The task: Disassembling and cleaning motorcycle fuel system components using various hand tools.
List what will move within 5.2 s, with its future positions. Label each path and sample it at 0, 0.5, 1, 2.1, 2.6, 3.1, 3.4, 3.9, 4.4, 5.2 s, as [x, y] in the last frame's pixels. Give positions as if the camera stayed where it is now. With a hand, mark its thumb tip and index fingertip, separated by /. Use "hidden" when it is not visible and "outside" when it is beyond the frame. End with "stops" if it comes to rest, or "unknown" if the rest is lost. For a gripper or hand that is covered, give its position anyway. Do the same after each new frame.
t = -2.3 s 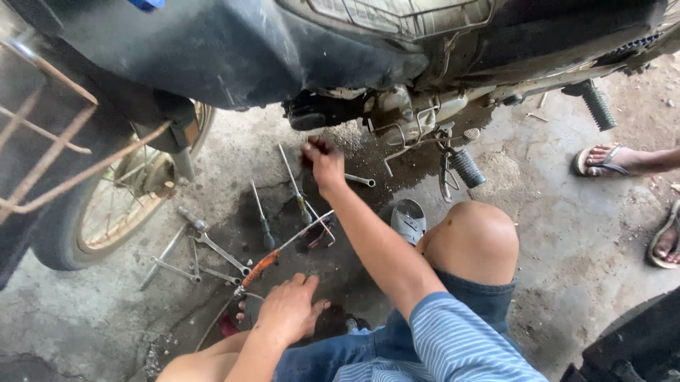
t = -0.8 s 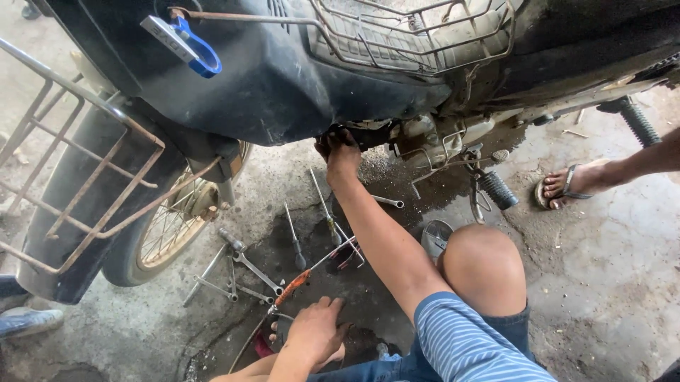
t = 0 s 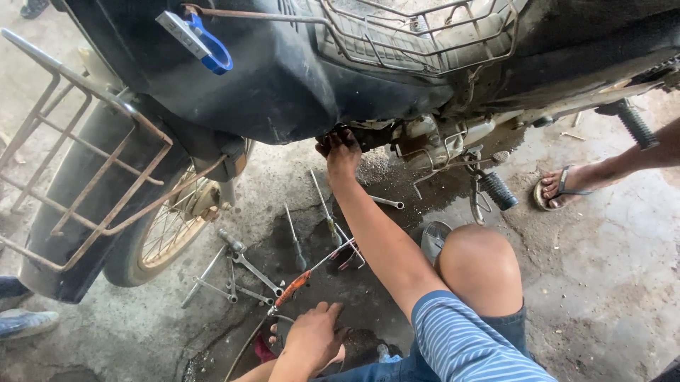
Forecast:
black-handled screwdriver: [294, 241] [294, 241] [294, 241] [289, 217] [347, 193] [345, 192] [344, 190] [348, 189] [347, 190] [352, 194]
left hand: [346, 328]/[340, 309] [345, 329]/[341, 312] [318, 337]/[313, 314] [294, 234]/[299, 239] [349, 206]/[357, 208] [345, 207]/[344, 203] [342, 208]/[346, 204] [349, 205]/[355, 203] stops
right hand: [338, 132]/[335, 125] [344, 137]/[338, 126] [348, 136]/[352, 128] [342, 137]/[342, 135] [330, 145]/[325, 150] [338, 142]/[335, 137] [337, 143]/[336, 136] [336, 142]/[336, 135] [337, 144]/[339, 142] [338, 141]/[336, 137]

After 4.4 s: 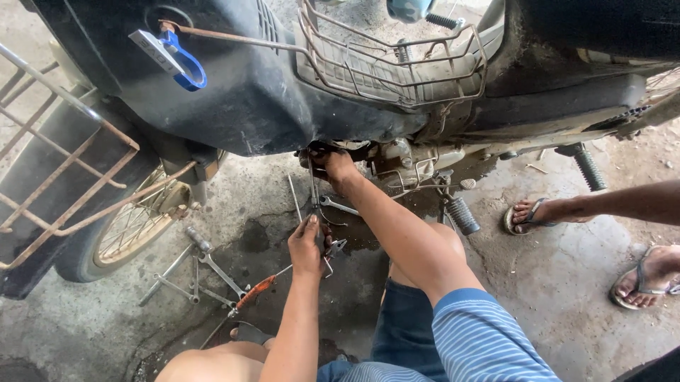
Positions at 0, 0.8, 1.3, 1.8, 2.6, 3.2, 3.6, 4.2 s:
left hand: [318, 217]/[317, 215] [316, 219]/[318, 215] [309, 224]/[325, 226] [313, 229]/[318, 221] [303, 227]/[320, 230] [325, 231]/[304, 213] [329, 233]/[306, 215] [313, 234]/[317, 224]

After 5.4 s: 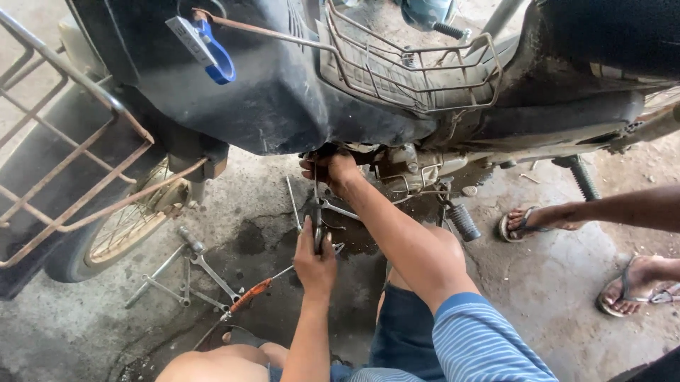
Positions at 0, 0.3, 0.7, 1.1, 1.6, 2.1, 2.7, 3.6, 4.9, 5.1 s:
black-handled screwdriver: [317, 207] [320, 206] [319, 207] [320, 213] [322, 212] [319, 210] [320, 205] [322, 206] [225, 263] [225, 263]
orange air blow gun with hose: [256, 290] [256, 290] [256, 290] [256, 290] [256, 290] [256, 290] [256, 290] [256, 290] [256, 290] [270, 292]
left hand: [324, 235]/[308, 217] [324, 234]/[316, 216] [319, 230]/[316, 217] [309, 220]/[328, 240] [318, 222]/[324, 222] [322, 228]/[317, 219] [317, 226]/[317, 207] [316, 218]/[320, 213] [278, 278]/[259, 268] [288, 293]/[281, 290]
right hand: [315, 158]/[313, 153] [317, 158]/[313, 153] [317, 155]/[314, 153] [316, 156]/[314, 154] [315, 155]/[314, 154] [321, 156]/[317, 153] [350, 173]/[342, 160] [345, 30]/[356, 23] [387, 46]/[382, 43] [364, 23]/[358, 25]

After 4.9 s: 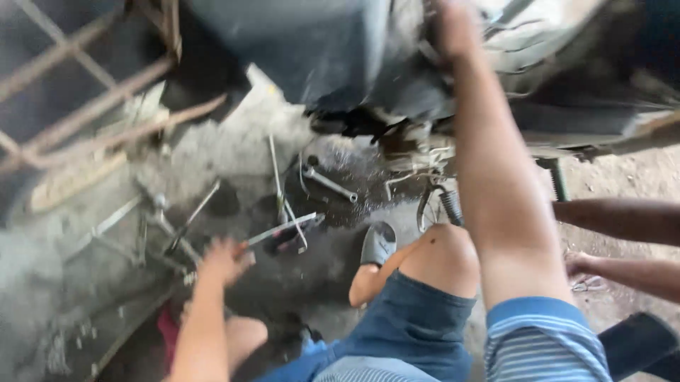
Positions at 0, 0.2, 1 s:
orange air blow gun with hose: [240, 248] [249, 264] [232, 252]
left hand: [249, 248]/[226, 235] [259, 264]/[250, 260] [229, 216]/[228, 219]
right hand: [413, 11]/[408, 6] outside [331, 169]/[330, 141]

